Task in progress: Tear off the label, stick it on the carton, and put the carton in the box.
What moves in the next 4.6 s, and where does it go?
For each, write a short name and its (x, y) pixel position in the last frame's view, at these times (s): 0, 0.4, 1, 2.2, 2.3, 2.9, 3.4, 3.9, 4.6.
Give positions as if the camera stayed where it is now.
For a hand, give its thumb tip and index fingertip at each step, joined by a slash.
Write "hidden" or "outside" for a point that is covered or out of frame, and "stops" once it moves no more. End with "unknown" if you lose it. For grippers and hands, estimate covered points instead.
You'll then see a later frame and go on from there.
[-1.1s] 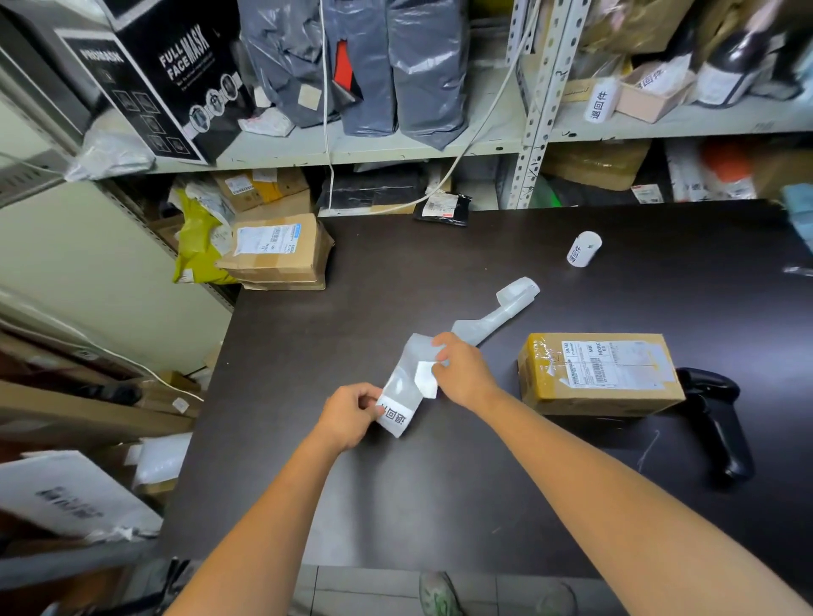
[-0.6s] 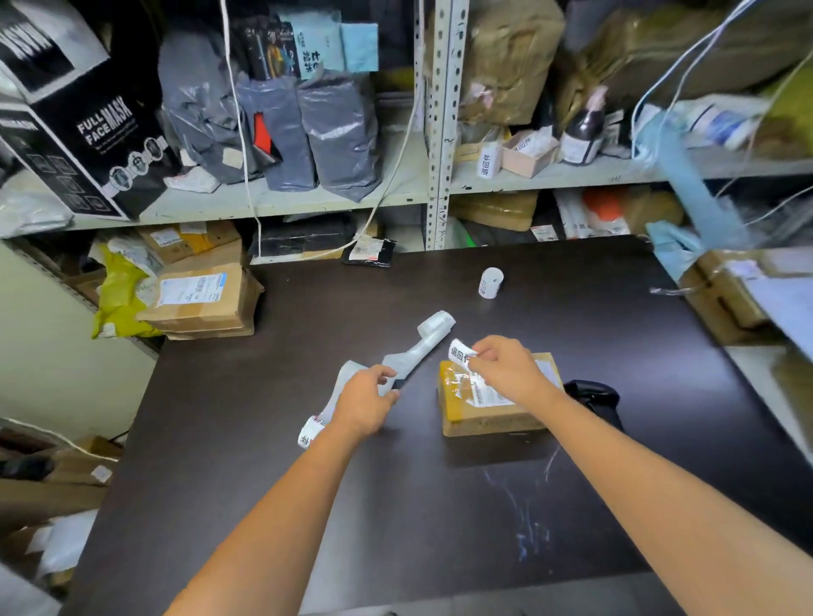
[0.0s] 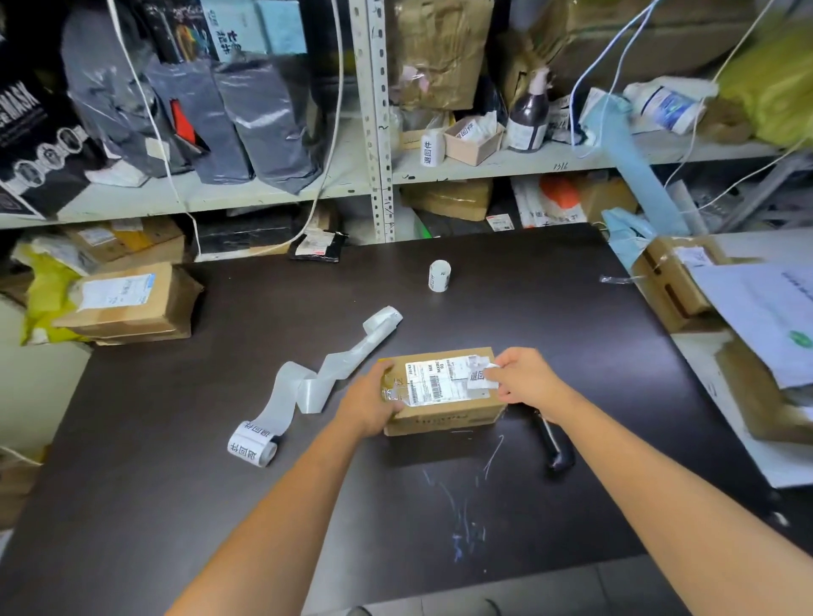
brown carton with yellow tape: (441, 390) (441, 389) (440, 388) outside outside hidden hidden hidden outside
small white printed label: (481, 373) (471, 379) (469, 381) outside outside hidden hidden hidden outside
left hand: (402, 405)/(391, 360) (401, 406)/(393, 360) (402, 407)/(395, 359) outside outside unknown
right hand: (488, 375)/(494, 373) (472, 377)/(479, 372) (470, 378)/(489, 374) outside outside unknown

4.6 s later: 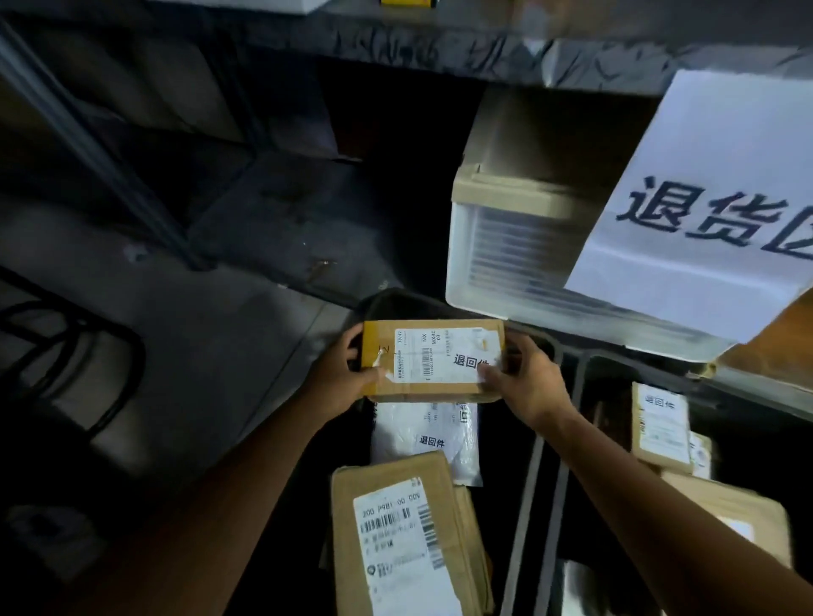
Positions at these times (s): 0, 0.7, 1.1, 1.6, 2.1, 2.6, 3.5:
brown carton with yellow tape: (433, 359) (423, 374) (433, 373) (433, 373) (433, 373) hidden hidden
small white printed label: (471, 362) (454, 374) (460, 372) (460, 372) hidden hidden hidden
left hand: (393, 374)/(369, 323) (388, 385)/(367, 346) (353, 370)/(346, 335) unknown
right hand: (479, 368)/(498, 336) (457, 383)/(476, 359) (475, 351)/(484, 355) unknown

